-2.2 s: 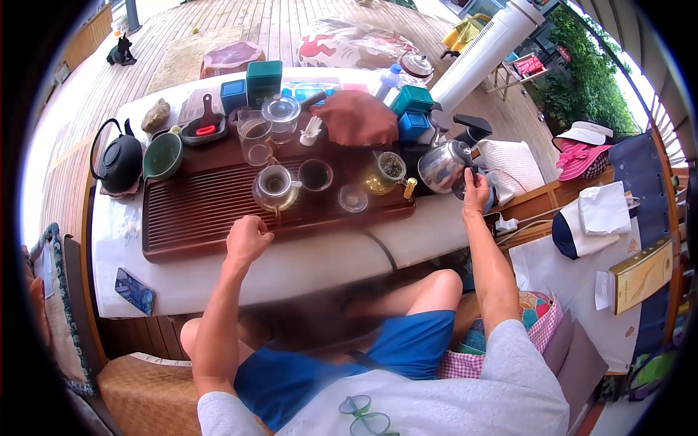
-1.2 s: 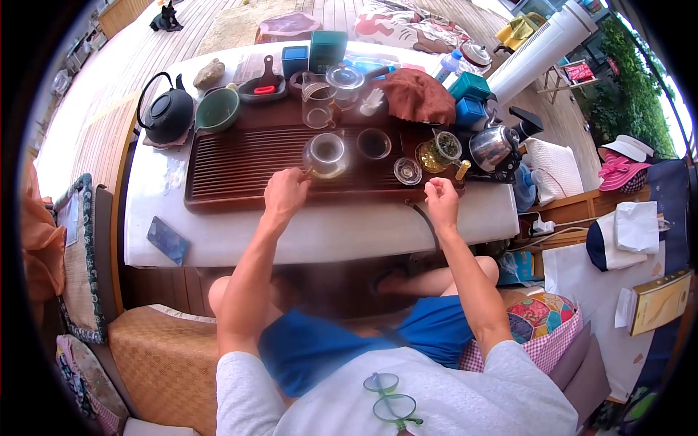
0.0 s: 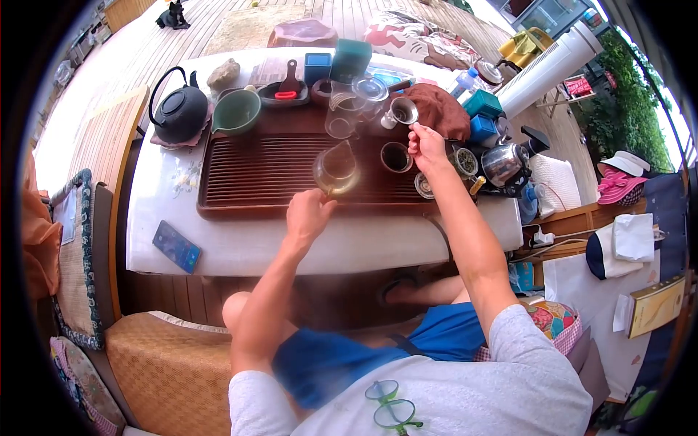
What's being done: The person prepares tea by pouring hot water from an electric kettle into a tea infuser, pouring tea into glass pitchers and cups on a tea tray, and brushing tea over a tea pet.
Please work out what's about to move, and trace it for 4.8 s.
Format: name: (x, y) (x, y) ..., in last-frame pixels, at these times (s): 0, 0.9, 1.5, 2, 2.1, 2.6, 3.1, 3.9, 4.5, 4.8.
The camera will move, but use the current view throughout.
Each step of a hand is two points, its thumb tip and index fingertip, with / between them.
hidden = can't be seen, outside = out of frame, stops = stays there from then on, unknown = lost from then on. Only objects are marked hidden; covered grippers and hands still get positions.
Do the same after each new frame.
round glass pitcher: (337, 170) (339, 166) (340, 166) (342, 170) (346, 173) (424, 170) (439, 178) (394, 105) (363, 78) (357, 72)
left hand: (333, 203)/(323, 202) (338, 198)/(329, 198) (346, 201)/(336, 202) (298, 183)/(299, 181) (301, 185)/(302, 183) (312, 189)/(310, 188) (313, 188)/(312, 188) (308, 187)/(307, 188) stops
right hand: (414, 123)/(412, 127) (434, 190)/(439, 188) (437, 185)/(443, 186) (348, 188)/(345, 207) (360, 185)/(362, 206) (446, 170)/(457, 188) (458, 169)/(469, 181) (406, 87)/(423, 95) (364, 68)/(384, 63) (364, 76)/(380, 68)

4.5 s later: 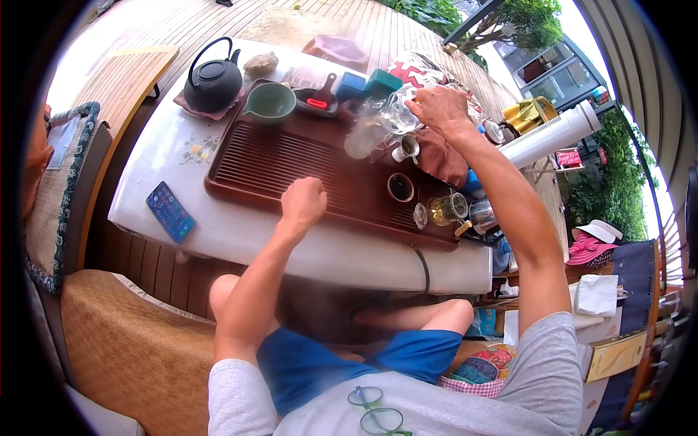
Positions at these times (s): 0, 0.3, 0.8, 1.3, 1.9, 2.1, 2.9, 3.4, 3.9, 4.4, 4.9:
round glass pitcher: (399, 111) (398, 104) (420, 106) (315, 159) (306, 157) stops
tall glass pitcher: (366, 135) (366, 135) (366, 135) (366, 135) (366, 135) (367, 136) (382, 157) (385, 179) (387, 183) (416, 200) (441, 216)
left hand: (321, 191)/(319, 193) (321, 192)/(318, 193) (318, 188)/(315, 188) (278, 139)/(282, 143) (284, 141)/(291, 147) (284, 139)/(291, 146) (292, 144)/(299, 153) (288, 144)/(296, 153) (302, 147)/(307, 155) (303, 147)/(308, 156) (322, 151)/(326, 159)
right hand: (406, 103)/(422, 104) (405, 110)/(419, 108) (431, 114)/(446, 122) (332, 164)/(334, 189) (380, 148)/(386, 152) (374, 145)/(370, 151) (411, 163)/(408, 179) (413, 176)/(412, 194) (413, 185)/(413, 202) (437, 193)/(437, 213) (449, 198)/(454, 210)

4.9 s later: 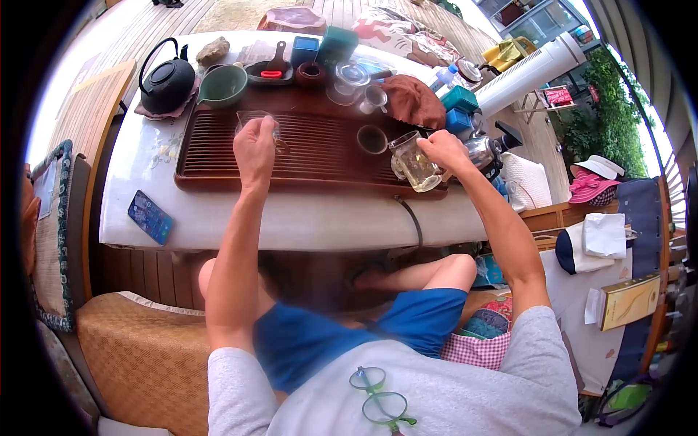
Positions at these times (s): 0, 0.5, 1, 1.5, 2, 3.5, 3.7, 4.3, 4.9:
glass infuser lid: (398, 168) (398, 168) (398, 168) (398, 160) (419, 157) (440, 146) stops
tall glass pitcher: (416, 161) (415, 157) (339, 141) (332, 133) (332, 133) (332, 133) (332, 133) (332, 133) (373, 146)
right hand: (422, 142)/(431, 154) (413, 134)/(426, 138) (361, 140)/(358, 160) (390, 164)/(400, 156) (426, 163)/(429, 160) (434, 151)/(446, 137) (428, 152)/(446, 139) (373, 164)/(381, 152) (391, 153)/(397, 169)

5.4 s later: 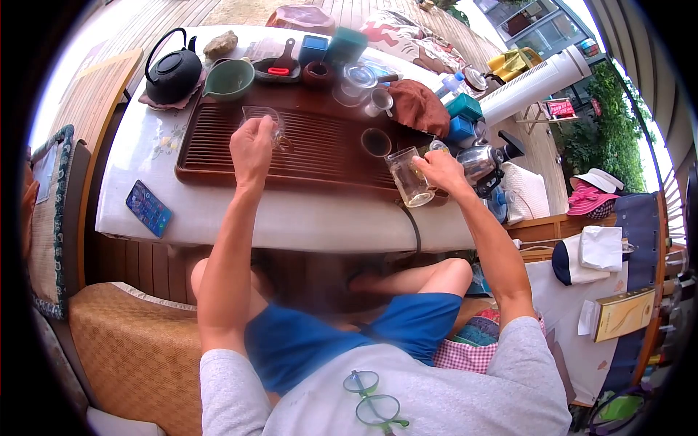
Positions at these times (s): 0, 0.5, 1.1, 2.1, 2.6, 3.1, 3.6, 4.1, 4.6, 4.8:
tall glass pitcher: (410, 178) (403, 170) (347, 152) (347, 106) (330, 113) (327, 107) stops
dark tea cup: (375, 142) (375, 142) (375, 142) (375, 142) (375, 142) (375, 142) (374, 140) (363, 131) (371, 160) (342, 149)
left hand: (268, 119)/(274, 126) (259, 114)/(268, 123) (244, 113)/(253, 120) (248, 114)/(257, 122) (253, 117)/(261, 125) (273, 116)/(280, 124) (274, 114)/(281, 124) (261, 114)/(268, 124) (249, 116)/(258, 124) (251, 116)/(260, 124)
right hand: (415, 158)/(427, 169) (403, 153)/(417, 157) (334, 141)/(349, 133) (334, 107)/(337, 106) (338, 104)/(347, 119) (328, 121)/(325, 135) (361, 151)/(389, 132) (356, 144)/(381, 116) (367, 174)/(381, 139) (346, 164)/(353, 129)

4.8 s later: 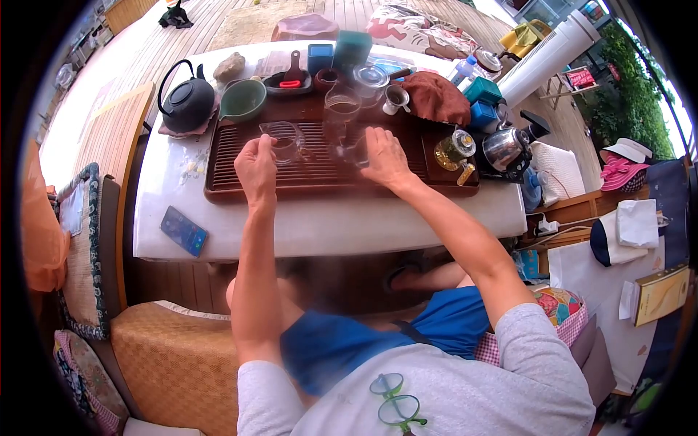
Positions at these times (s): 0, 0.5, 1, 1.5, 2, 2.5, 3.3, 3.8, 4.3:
round glass pitcher: (285, 142) (285, 142) (285, 142) (285, 142) (285, 142) (285, 142) (285, 142) (265, 139) (257, 151)
dark tea cup: (363, 152) (381, 149) stops
dark tea brush: hidden hidden hidden hidden (497, 144) (394, 127) (380, 125) (355, 162) (295, 121)
left hand: (266, 134)/(276, 141) (273, 133)/(283, 139) (304, 128)/(312, 136) (348, 130)/(350, 137) (334, 134)/(336, 138) (321, 137)/(320, 142) (320, 163)/(313, 156) (266, 165)/(266, 163) (246, 169)/(243, 173)
right hand: (369, 166)/(370, 131) (379, 165)/(391, 131) (465, 170)/(466, 165) (478, 172)/(483, 173) (511, 162)/(512, 156) (410, 129)/(408, 125) (388, 123)/(385, 117) (349, 167)/(345, 161) (287, 138)/(280, 127)

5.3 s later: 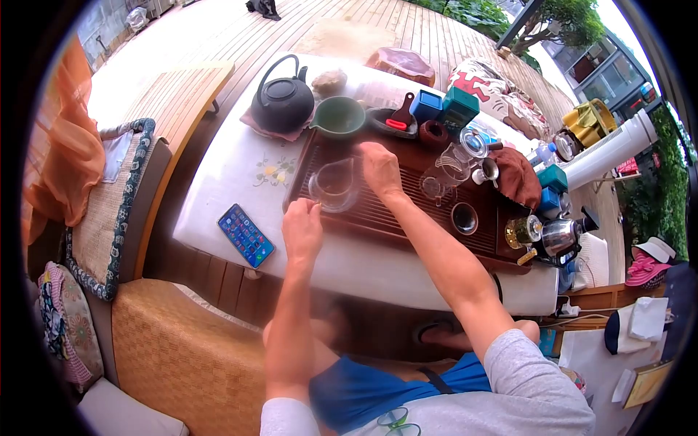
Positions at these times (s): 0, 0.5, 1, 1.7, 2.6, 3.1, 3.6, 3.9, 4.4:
round glass pitcher: (335, 185) (326, 186) (321, 180) (328, 168) (296, 169) (293, 170) (294, 168) (295, 167) (287, 165)
dark tea brush: (360, 149) (361, 164) (377, 195) (379, 201) (379, 201) (379, 201) (379, 201) (374, 195) (338, 146)
green tea pet figurine: hidden hidden hidden (362, 104) (335, 178) (348, 174) stops
left hand: (317, 206)/(313, 206) (311, 206)/(306, 207) (306, 201)/(303, 203) (313, 188)/(310, 190) (283, 191)/(280, 195) (281, 191)/(279, 196) (281, 189)/(278, 192) (280, 190)/(278, 193) (274, 189)/(271, 192)
right hand: (367, 154)/(363, 146) (370, 165)/(365, 156) (383, 174)/(384, 172) (359, 113)/(346, 100) (345, 183)/(330, 167) (340, 140)/(343, 128) (349, 138)/(360, 128) (384, 205)/(388, 196) (349, 149)/(349, 145)

